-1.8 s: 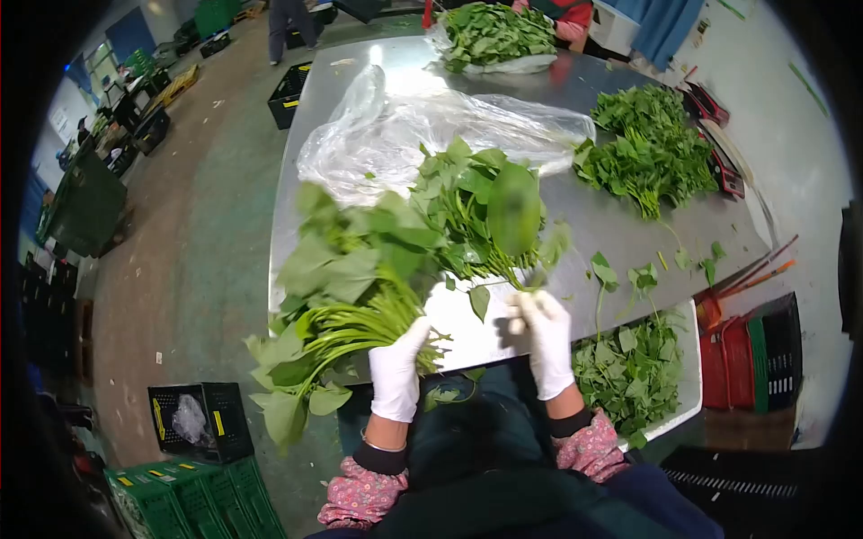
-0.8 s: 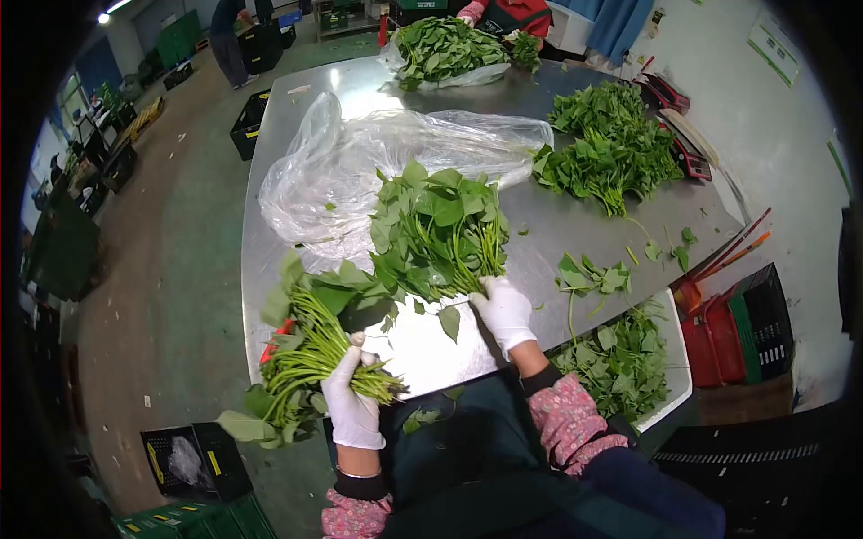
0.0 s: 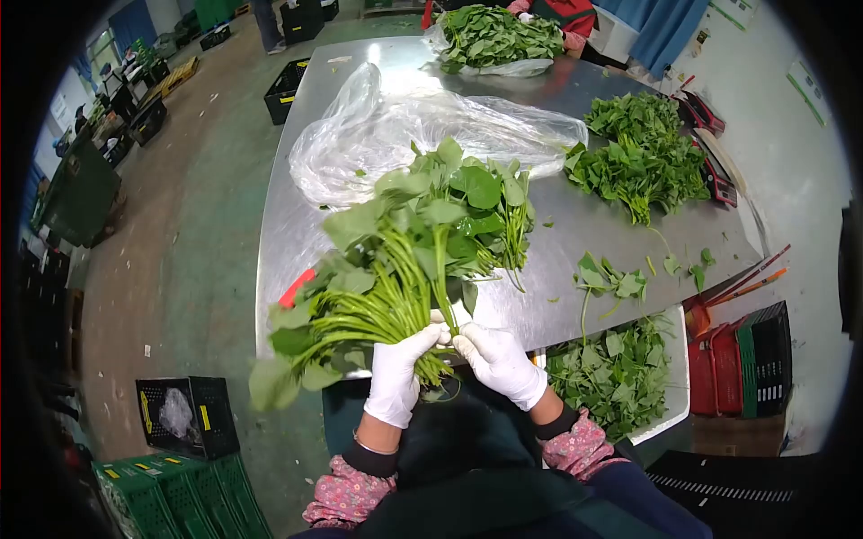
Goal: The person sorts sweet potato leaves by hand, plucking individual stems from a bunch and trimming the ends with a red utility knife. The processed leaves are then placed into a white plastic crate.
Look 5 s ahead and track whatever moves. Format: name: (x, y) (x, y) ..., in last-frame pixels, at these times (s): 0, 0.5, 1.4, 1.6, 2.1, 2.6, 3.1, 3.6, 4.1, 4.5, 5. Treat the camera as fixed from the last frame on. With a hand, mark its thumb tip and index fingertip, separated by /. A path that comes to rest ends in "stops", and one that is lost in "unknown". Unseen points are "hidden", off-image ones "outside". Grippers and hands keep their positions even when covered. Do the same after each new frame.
bunch of sweet potato stems: (361, 303) (367, 312) (341, 299) (365, 295) (354, 299) (357, 299) (345, 297) (413, 311) (387, 299) (376, 316) (340, 293)
leafy sweet potato stem: (438, 256) (421, 261) (450, 218) (386, 265) hidden hidden hidden hidden hidden hidden hidden
leafy sweet potato stem: hidden hidden hidden hidden (514, 224) (559, 228) (446, 267) (456, 274) (431, 264) (424, 271) hidden
left hand: (439, 329)/(435, 317) (444, 332)/(435, 320) (402, 317)/(393, 300) (417, 319)/(416, 300) (397, 315)/(396, 296) (416, 319)/(410, 305) (415, 319)/(411, 303) (469, 344)/(468, 333) (447, 326)/(448, 318) (430, 328)/(437, 322) (399, 321)/(392, 298)
right hand: (460, 339)/(464, 341) (471, 328)/(474, 337) (515, 298)/(505, 291) (453, 335)/(449, 329) (510, 259)/(517, 250) (551, 269)/(548, 263) (469, 346)/(466, 335) (469, 334)/(462, 308) (446, 341)/(439, 323) (458, 334)/(449, 342) (567, 308)/(579, 268)

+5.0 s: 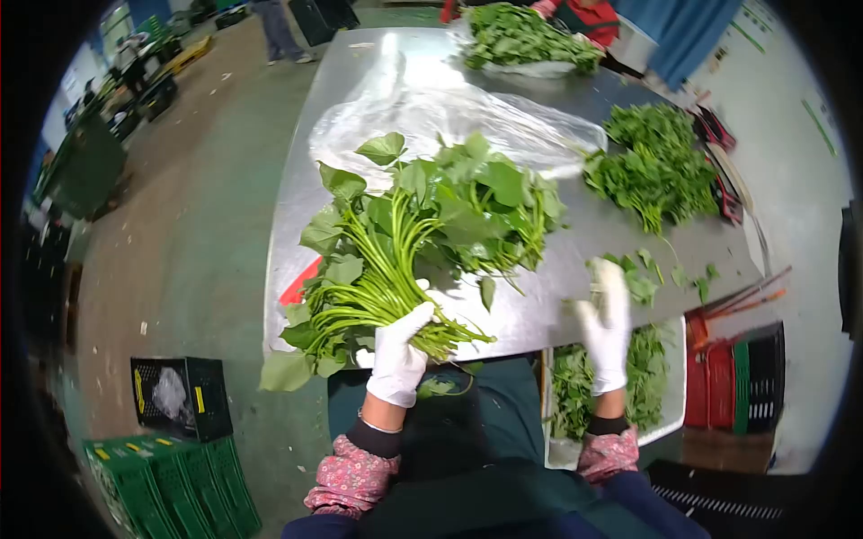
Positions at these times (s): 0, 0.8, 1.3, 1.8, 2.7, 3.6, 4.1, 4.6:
bunch of sweet potato stems: (367, 276) (391, 276) (331, 279) (393, 297) (383, 287) (414, 295) (376, 281) (398, 282)
leafy sweet potato stem: hidden hidden (531, 233) (615, 200) (497, 250) (508, 251) (422, 216) hidden
left hand: (426, 308)/(419, 285) (452, 308)/(446, 289) (393, 291)/(388, 279) (452, 314)/(458, 307) (462, 316)/(458, 307) (487, 329)/(482, 319) (434, 295)/(430, 287) (460, 314)/(454, 299)
right hand: (586, 306)/(601, 269) (500, 310)/(500, 297) (532, 268)/(534, 263) (600, 243)/(593, 238) (487, 341)/(489, 335) (491, 317)/(496, 329) (619, 305)/(600, 301) (503, 317)/(495, 294)

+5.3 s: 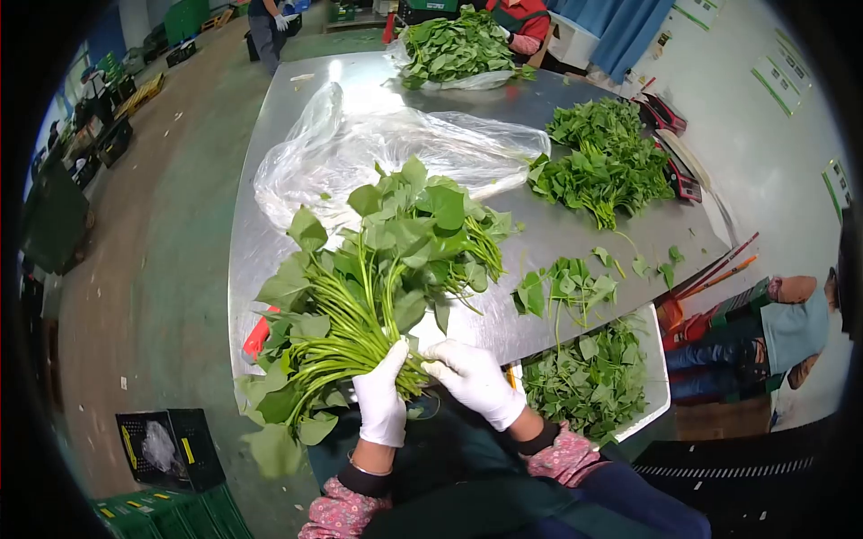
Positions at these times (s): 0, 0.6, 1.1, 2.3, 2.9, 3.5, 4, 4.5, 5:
bunch of sweet potato stems: (340, 323) (340, 320) (331, 327) (337, 324) (305, 319) (365, 326) (354, 308) (347, 308) (347, 317)
leafy sweet potato stem: hidden (483, 240) (534, 194) (410, 277) hidden hidden hidden hidden hidden
left hand: (402, 345)/(390, 329) (386, 342)/(393, 339) (390, 347)/(383, 329) (414, 362)/(416, 344) (360, 337)/(351, 325) (425, 352)/(417, 339) (418, 352)/(406, 335) (406, 348)/(397, 332) (402, 344)/(392, 330)
right hand: (430, 367)/(426, 350) (512, 257)/(515, 248) (569, 245)/(556, 245) (427, 353)/(419, 332) (610, 302)/(594, 298) (481, 342)/(481, 344) (444, 355)/(442, 360) (452, 354)/(440, 341) (459, 369)/(463, 365)

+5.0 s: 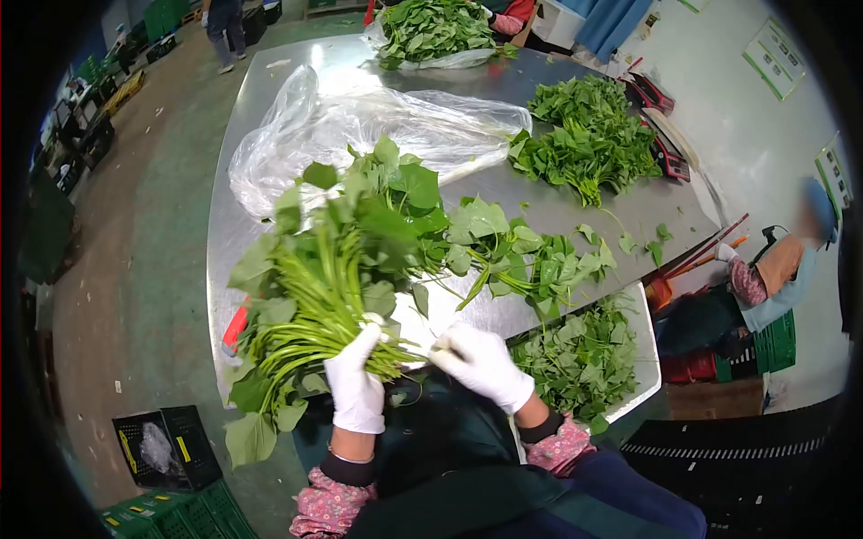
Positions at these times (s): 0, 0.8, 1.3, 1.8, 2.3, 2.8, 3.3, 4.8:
bunch of sweet potato stems: (317, 303) (317, 307) (317, 322) (325, 305) (306, 315) (315, 325) (350, 307) (367, 299)
leafy sweet potato stem: (496, 259) (478, 235) (392, 253) (366, 307) (295, 300) (336, 312) (355, 301) hidden
left hand: (374, 329)/(363, 314) (388, 330)/(382, 319) (392, 334)/(384, 322) (406, 346)/(388, 319) (356, 322)/(357, 310) (383, 329)/(373, 318) (398, 338)/(404, 322) (420, 342)/(422, 320)
right hand: (435, 354)/(440, 349) (448, 314)/(457, 313) (414, 346)/(425, 343) (407, 341)/(405, 330) (562, 297)/(552, 300) (421, 362)/(420, 346) (428, 334)/(415, 346) (438, 303)/(430, 315)

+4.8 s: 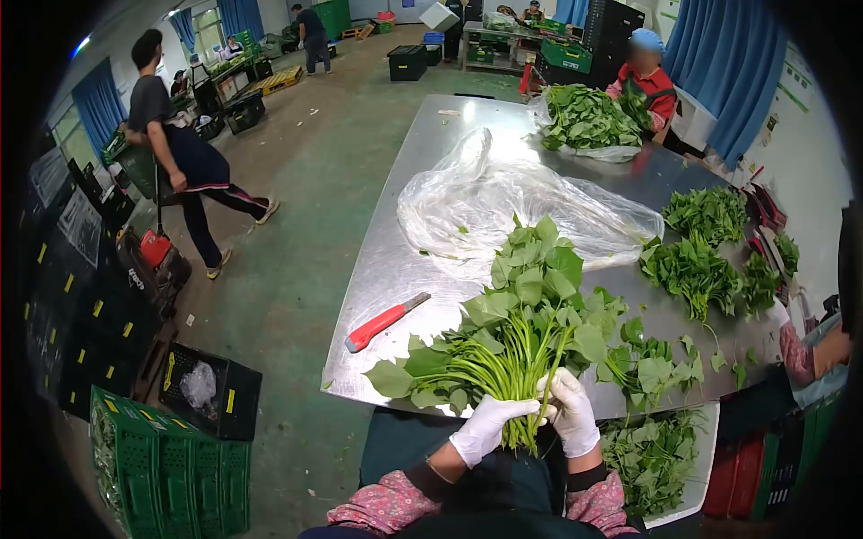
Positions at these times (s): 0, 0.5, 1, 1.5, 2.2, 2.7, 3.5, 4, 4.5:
bunch of sweet potato stems: (502, 357) (510, 334) (481, 307) (532, 334) (496, 348) (466, 337) (492, 356) (430, 348) (446, 346)
leafy sweet potato stem: (607, 353) (607, 353) (612, 338) (597, 314) (541, 318) hidden hidden hidden hidden
plucked leaf scraps: (654, 364) (654, 364) (654, 364) (654, 364) (654, 364) (654, 364) (654, 364) (654, 364) (697, 392)
left hand: (534, 405)/(539, 388) (527, 373)/(533, 369) (523, 353)/(524, 351) (568, 392)/(573, 381) (536, 397)/(533, 377) (507, 365)/(507, 357) (535, 395)/(532, 380) (465, 374)/(468, 362) (443, 374)/(451, 374)
right hand: (558, 378)/(547, 386) (621, 362)/(621, 358) (643, 361)/(640, 354) (598, 365)/(599, 360) (545, 392)/(543, 385) (654, 374)/(643, 367) (540, 413)/(547, 412) (517, 418)/(530, 415) (664, 366)/(672, 352)

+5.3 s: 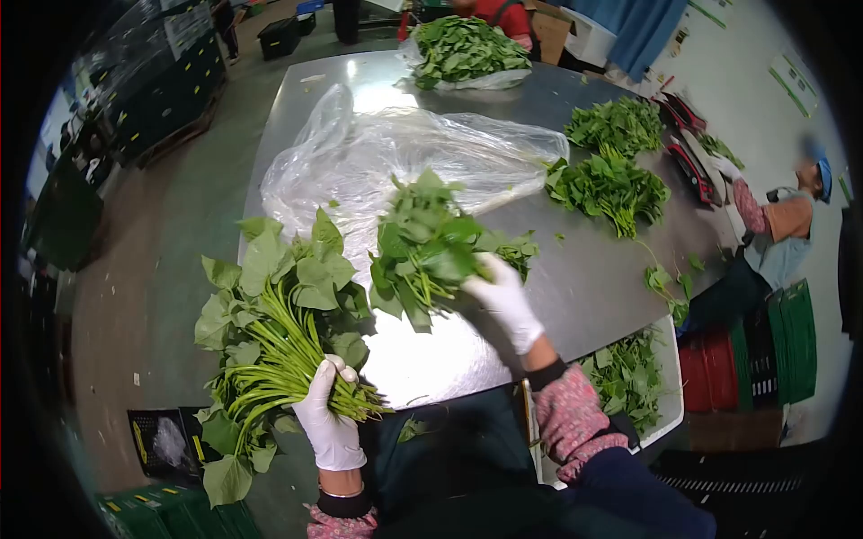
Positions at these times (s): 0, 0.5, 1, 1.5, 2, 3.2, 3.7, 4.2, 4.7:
bunch of sweet potato stems: (280, 337) (285, 348) (286, 344) (299, 357) (326, 356) (361, 347) (364, 338) (367, 333) (248, 340)
loose pile of sweet potato greens: (429, 249) (469, 303) stops
leafy sweet potato stem: hidden (495, 276) (496, 270) (484, 236) (344, 302) (398, 276) (436, 284) (412, 299) hidden
left hand: (328, 365)/(320, 354) (333, 363)/(335, 360) (337, 366)/(338, 364) (360, 375)/(361, 371) (392, 384)/(388, 364) (399, 354)/(411, 350) (431, 366)/(424, 350) (424, 378)/(415, 339) (297, 357)/(301, 343)
right hand: (467, 281)/(468, 258) (582, 313)/(603, 286) (521, 308)/(525, 305) (479, 332)/(479, 330) (429, 393)/(431, 388) (553, 361)/(542, 348) (452, 377)/(447, 364) (439, 373)/(439, 369) (512, 325)/(504, 322)

